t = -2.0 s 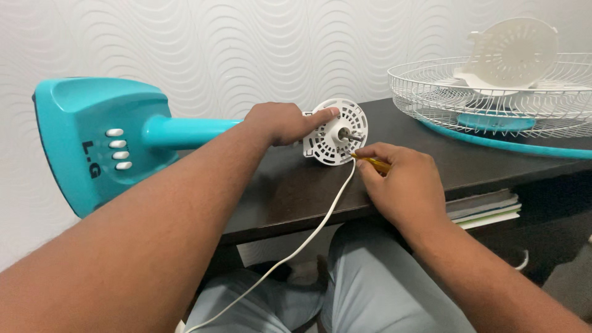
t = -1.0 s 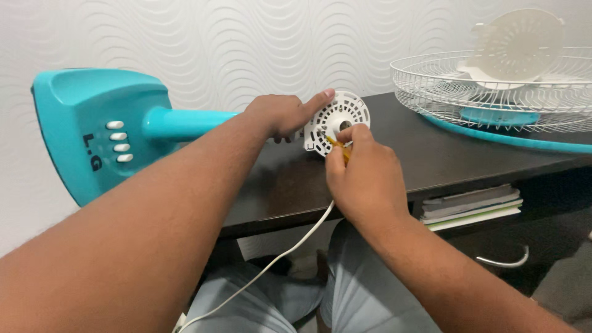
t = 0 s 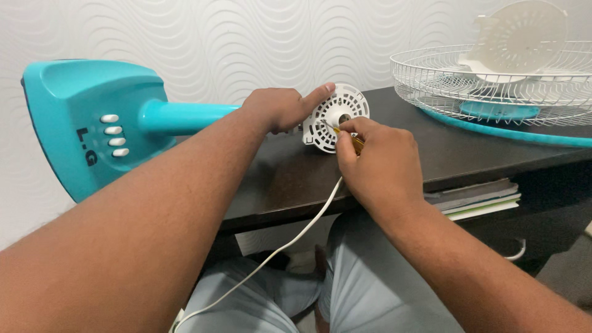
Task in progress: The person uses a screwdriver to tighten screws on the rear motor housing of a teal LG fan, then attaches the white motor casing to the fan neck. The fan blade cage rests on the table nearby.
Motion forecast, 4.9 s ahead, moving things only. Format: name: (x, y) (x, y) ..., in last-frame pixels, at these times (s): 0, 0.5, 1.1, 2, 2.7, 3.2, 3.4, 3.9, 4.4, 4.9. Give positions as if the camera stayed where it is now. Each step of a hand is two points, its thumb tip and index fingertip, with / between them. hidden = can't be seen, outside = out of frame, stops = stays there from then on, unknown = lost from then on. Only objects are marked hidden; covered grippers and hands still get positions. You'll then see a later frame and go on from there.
yellow screwdriver: (352, 140) (352, 136) (340, 132) (367, 115) (367, 114) (362, 110) (366, 111) (360, 108) (391, 122) (390, 135)
left hand: (333, 89)/(289, 134) (332, 88)/(289, 134) (333, 89)/(291, 132) (330, 91)/(293, 131) (330, 92)/(294, 132) (329, 92)/(294, 133) (330, 91)/(293, 132) (330, 93)/(291, 134) (331, 98)/(293, 134) (328, 104)/(288, 136)
right hand: (344, 133)/(344, 127) (343, 131)/(343, 124) (338, 132)/(341, 128) (358, 113)/(356, 103) (358, 112)/(360, 106) (365, 108)/(363, 108) (365, 108)/(364, 107) (365, 102)/(356, 114) (397, 125)/(397, 120) (349, 165)/(356, 102)

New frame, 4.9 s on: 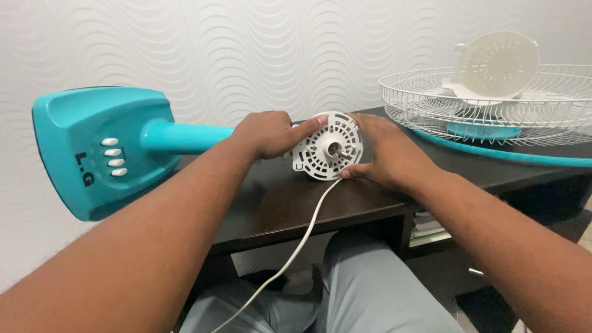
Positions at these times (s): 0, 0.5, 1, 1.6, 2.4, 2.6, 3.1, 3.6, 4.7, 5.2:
teal table fan body with motor: (179, 138) (180, 108) (259, 91) (276, 121) (271, 109) (269, 110) (275, 99) (269, 99) (264, 82) (264, 82)
white plastic motor casing: (496, 67) (496, 67) (496, 67) (496, 67) (496, 67) (496, 67) (482, 34) outside hidden hidden
left hand: (323, 121)/(285, 151) (317, 75)/(306, 118) outside/(283, 6) outside outside outside outside outside outside outside
right hand: (345, 179)/(350, 118) (325, 128)/(346, 113) (300, 9)/outside outside outside (467, 11)/outside (514, 27)/(524, 7) outside outside outside

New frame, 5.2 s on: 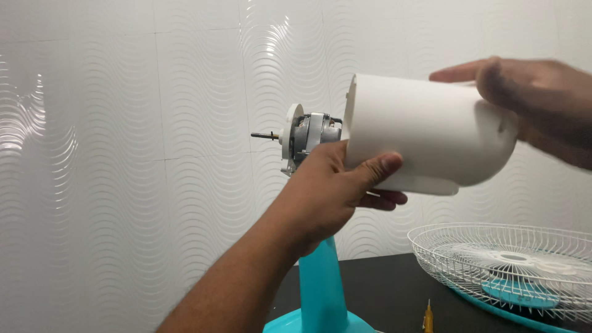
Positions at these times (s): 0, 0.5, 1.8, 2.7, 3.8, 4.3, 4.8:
white plastic motor casing: (427, 134) (450, 141) (350, 146) (338, 148) (338, 146) (335, 142) (334, 144)
left hand: (395, 153)/(396, 167) (313, 117)/(295, 129) (287, 111)/(296, 133) (303, 123)/(299, 146) (308, 126)/(300, 134) (292, 106)/(286, 131) (290, 126)/(299, 148)
right hand: (466, 82)/(437, 91) (465, 146)/(493, 126) (377, 130)/(391, 129) (358, 152)/(378, 121) (351, 150)/(359, 116) (350, 153)/(366, 107) (346, 159)/(364, 115)

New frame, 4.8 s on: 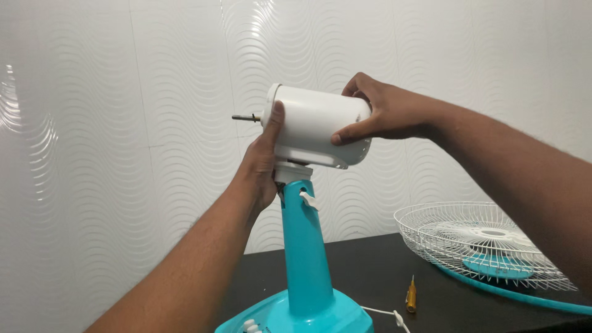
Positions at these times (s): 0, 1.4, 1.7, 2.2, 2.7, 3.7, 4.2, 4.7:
teal table fan body with motor: (307, 259) (227, 257) (229, 261) (225, 264) (224, 260) (197, 266) (178, 303) (175, 298)
white plastic motor casing: (320, 127) (361, 273) (365, 284) (366, 292) (369, 300) (323, 249) (311, 254) (313, 250)
left hand: (276, 110)/(286, 135) (358, 289)/(326, 209) (352, 308)/(334, 214) (351, 311)/(341, 218) (348, 308)/(346, 221) (296, 312)/(296, 258) (302, 329)/(286, 285) (306, 324)/(279, 282)
right hand: (333, 143)/(351, 100) (337, 301)/(379, 238) (343, 303)/(375, 244) (345, 307)/(378, 240) (363, 308)/(376, 241) (350, 284)/(356, 252) (360, 257)/(346, 254) (315, 247)/(331, 265)

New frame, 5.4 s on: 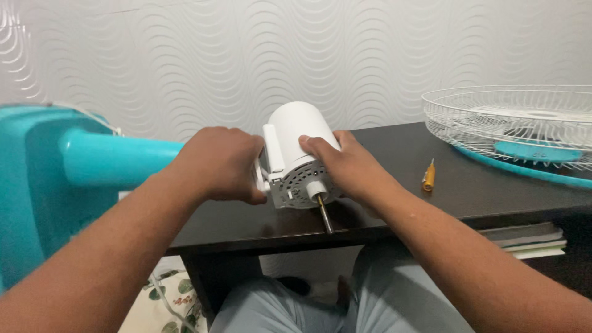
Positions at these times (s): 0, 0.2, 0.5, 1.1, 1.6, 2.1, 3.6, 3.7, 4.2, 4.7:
teal table fan body with motor: (120, 160) (144, 119) (184, 127) (195, 130) (196, 137) (245, 111) (256, 104) (258, 104) (251, 103) (245, 102)
white plastic motor casing: (298, 137) (315, 126) (349, 117) (352, 124) (356, 122) (391, 116) (374, 113) (372, 118) (364, 124) (349, 130)
left hand: (257, 200)/(246, 166) (261, 186)/(257, 150) (301, 180)/(294, 145) (305, 188)/(300, 146) (305, 182)/(310, 114) (332, 176)/(342, 113) (321, 110)/(323, 122) (319, 110)/(326, 125) (293, 106)/(318, 118) (275, 106)/(312, 119)
right hand: (302, 141)/(328, 142) (322, 139)/(349, 135) (354, 135)/(390, 119) (356, 138)/(381, 127) (363, 139)/(391, 120) (383, 132)/(426, 112) (381, 124)/(406, 128) (381, 122)/(404, 131) (383, 117)/(390, 121) (355, 120)/(355, 135)

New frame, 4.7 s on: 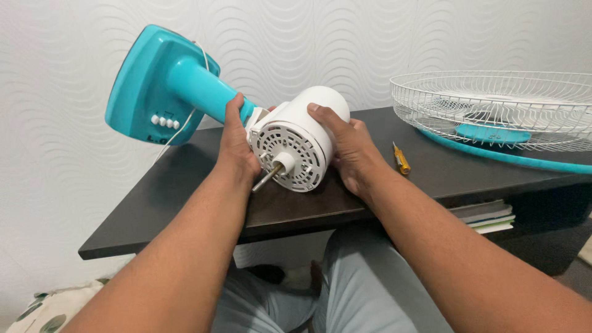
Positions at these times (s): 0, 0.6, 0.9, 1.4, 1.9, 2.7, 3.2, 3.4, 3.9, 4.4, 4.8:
teal table fan body with motor: (204, 90) (202, 95) (202, 94) (201, 94) (203, 92) (207, 94) (207, 93) (209, 92) (216, 96) (216, 96) (206, 100)
white plastic motor casing: (313, 117) (317, 121) (315, 123) (312, 125) (313, 124) (314, 127) (313, 126) (313, 128) (319, 130) (324, 127) (322, 121)
left hand: (237, 94)/(277, 108) (237, 100)/(268, 114) (237, 99)/(266, 113) (235, 98)/(267, 114) (239, 100)/(256, 116) (243, 100)/(256, 118) (243, 102)/(258, 118) (247, 101)/(260, 118) (249, 101)/(270, 118) (266, 106)/(281, 118) (267, 111)/(277, 118)
right hand: (317, 107)/(320, 123) (310, 122)/(355, 113) (313, 115)/(347, 115) (314, 115)/(345, 121) (312, 117)/(336, 116) (312, 120)/(337, 119) (316, 129)/(341, 102) (319, 129)/(339, 106) (306, 167)/(335, 109) (311, 156)/(349, 110) (306, 150)/(346, 121)

